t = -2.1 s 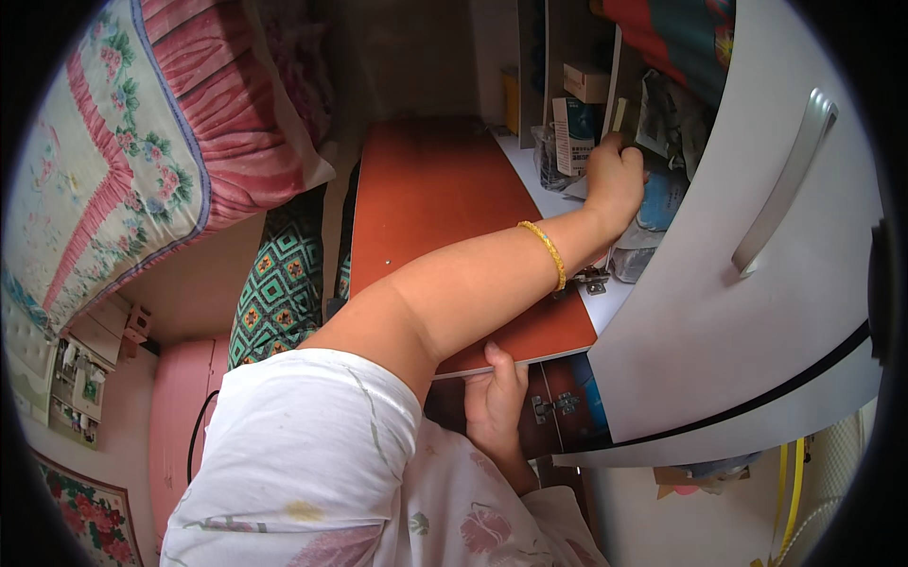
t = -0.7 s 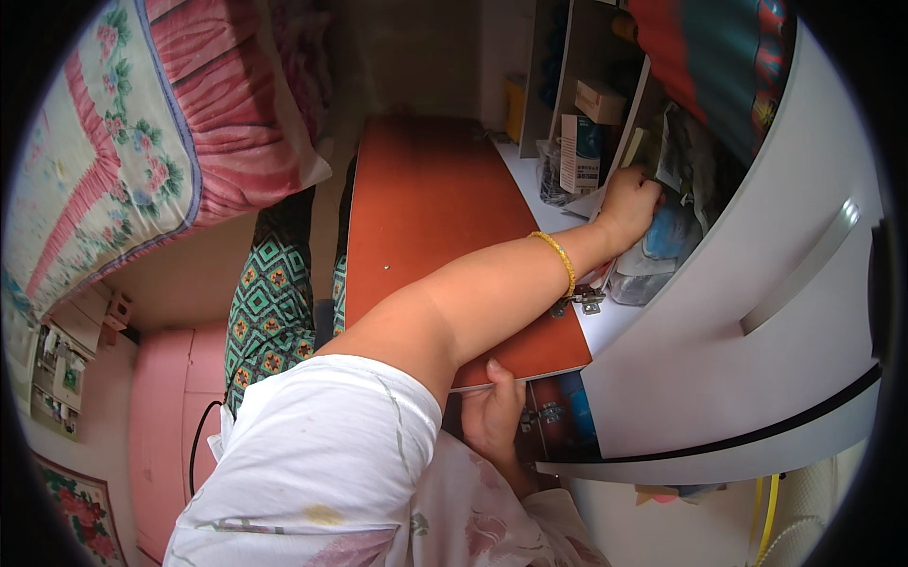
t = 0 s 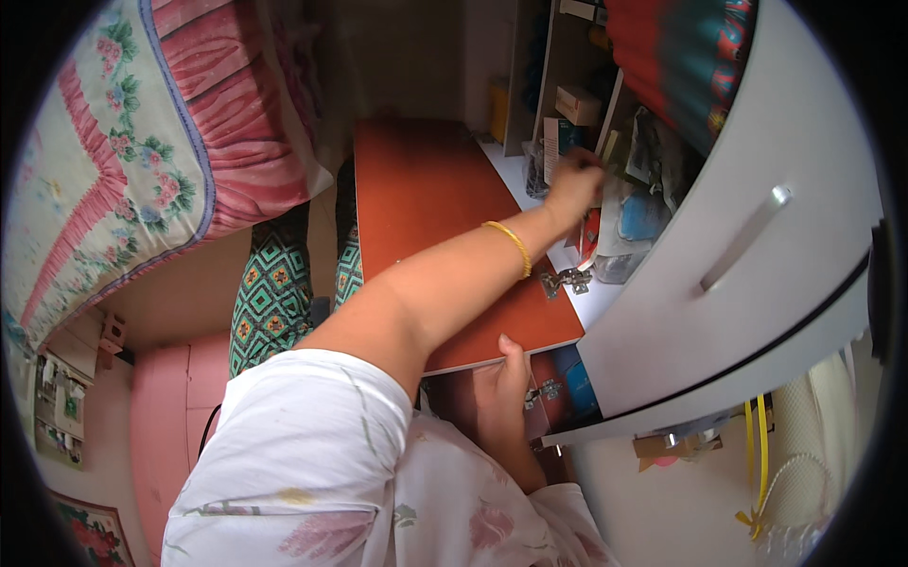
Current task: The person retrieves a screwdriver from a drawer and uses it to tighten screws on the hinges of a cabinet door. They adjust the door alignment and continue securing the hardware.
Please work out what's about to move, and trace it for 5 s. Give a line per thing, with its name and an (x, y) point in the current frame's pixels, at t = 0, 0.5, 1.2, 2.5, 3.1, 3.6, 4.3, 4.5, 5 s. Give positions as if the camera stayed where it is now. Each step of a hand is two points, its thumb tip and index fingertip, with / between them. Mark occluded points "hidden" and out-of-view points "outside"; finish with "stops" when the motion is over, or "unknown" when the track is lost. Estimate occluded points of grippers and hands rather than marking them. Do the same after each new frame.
yellow and black screwdriver: hidden (370, 185) (273, 253) (192, 281) (259, 290) (285, 311) (196, 162) stops
white cabinet door with orange inner face: (437, 220) (463, 262) (452, 264) (539, 155) (533, 155) (533, 155) (533, 155) (531, 154) (454, 244)
left hand: (596, 171)/(597, 163) (349, 119)/(355, 101) (229, 179)/(234, 154) (158, 217)/(166, 218) (229, 250)/(239, 267) (256, 279)/(265, 297) (202, 101)/(194, 120) (201, 109)/(194, 126) (195, 106)/(196, 125)
right hand: (504, 340)/(511, 311) (492, 329)/(492, 307) (468, 322)/(469, 305) (557, 233)/(569, 216) (305, 292)/(307, 275) (320, 325)/(321, 312) (546, 158)/(561, 148) (566, 139)/(562, 134) (416, 307)/(424, 300)

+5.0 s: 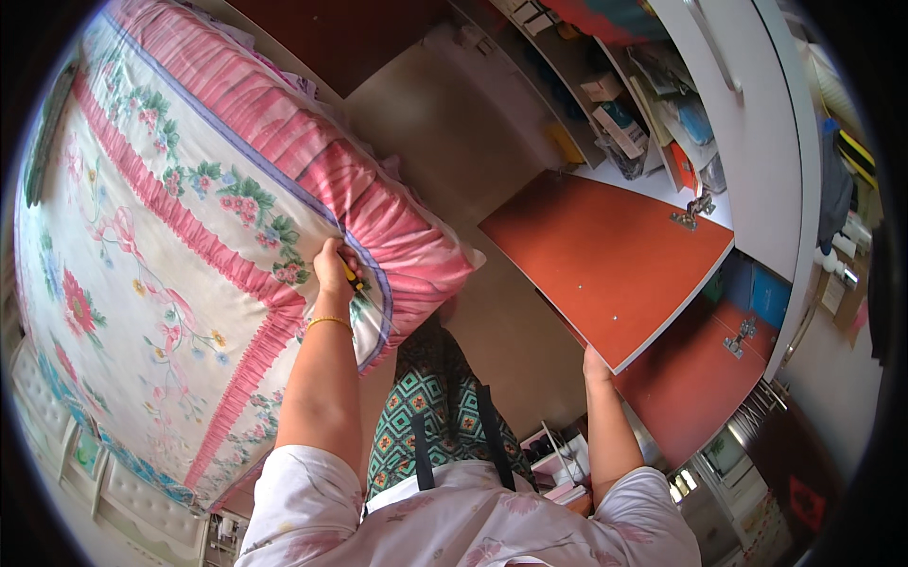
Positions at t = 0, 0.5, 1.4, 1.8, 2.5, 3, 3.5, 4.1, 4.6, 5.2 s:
yellow and black screwdriver: (357, 285) (351, 282) (357, 295) (360, 299) (355, 304) (355, 306) (357, 302) stops
left hand: (339, 238)/(348, 251) (334, 232)/(341, 246) (337, 246)/(346, 260) (340, 252)/(350, 266) (327, 269)/(341, 284) (325, 269)/(337, 286) (328, 267)/(341, 283) (342, 256)/(350, 272) (344, 251)/(353, 265) (343, 247)/(351, 261)
right hand: (602, 325)/(605, 316) (596, 313)/(601, 301) (596, 328)/(603, 320) (514, 297)/(519, 294) (578, 168)/(589, 166) (548, 169)/(562, 168) (502, 204)/(508, 202) (477, 247)/(481, 245) (499, 329)/(497, 334) (461, 329)/(459, 331)

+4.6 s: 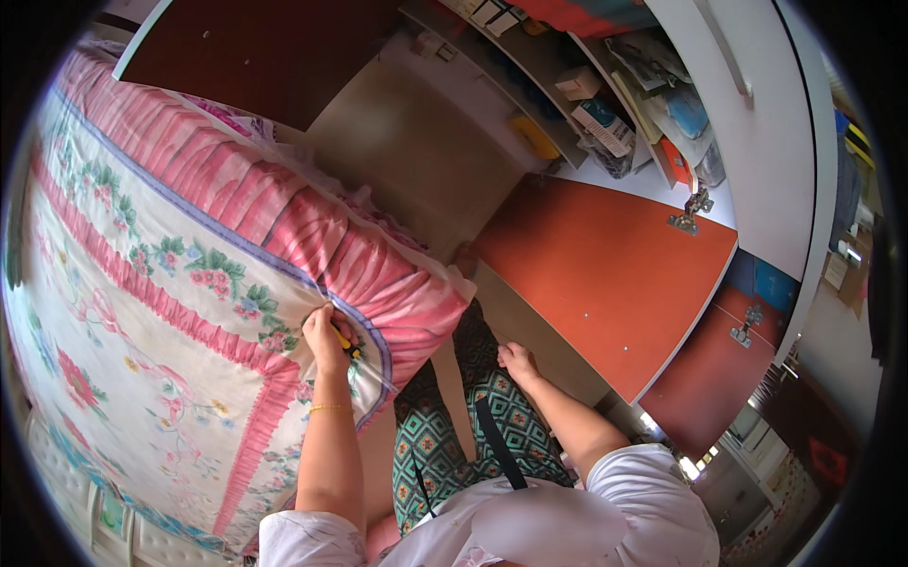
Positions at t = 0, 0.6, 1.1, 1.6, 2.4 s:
yellow and black screwdriver: (353, 353) (352, 347) (349, 344) (347, 343) (463, 344)
left hand: (327, 304)/(338, 318) (325, 300)/(336, 313) (325, 299)/(334, 312) (321, 298)/(330, 311) (427, 293)/(442, 299)
right hand: (500, 348)/(499, 352) (461, 358)/(459, 359) (492, 359)/(490, 361) (474, 378)/(472, 377) (480, 367)/(467, 361)

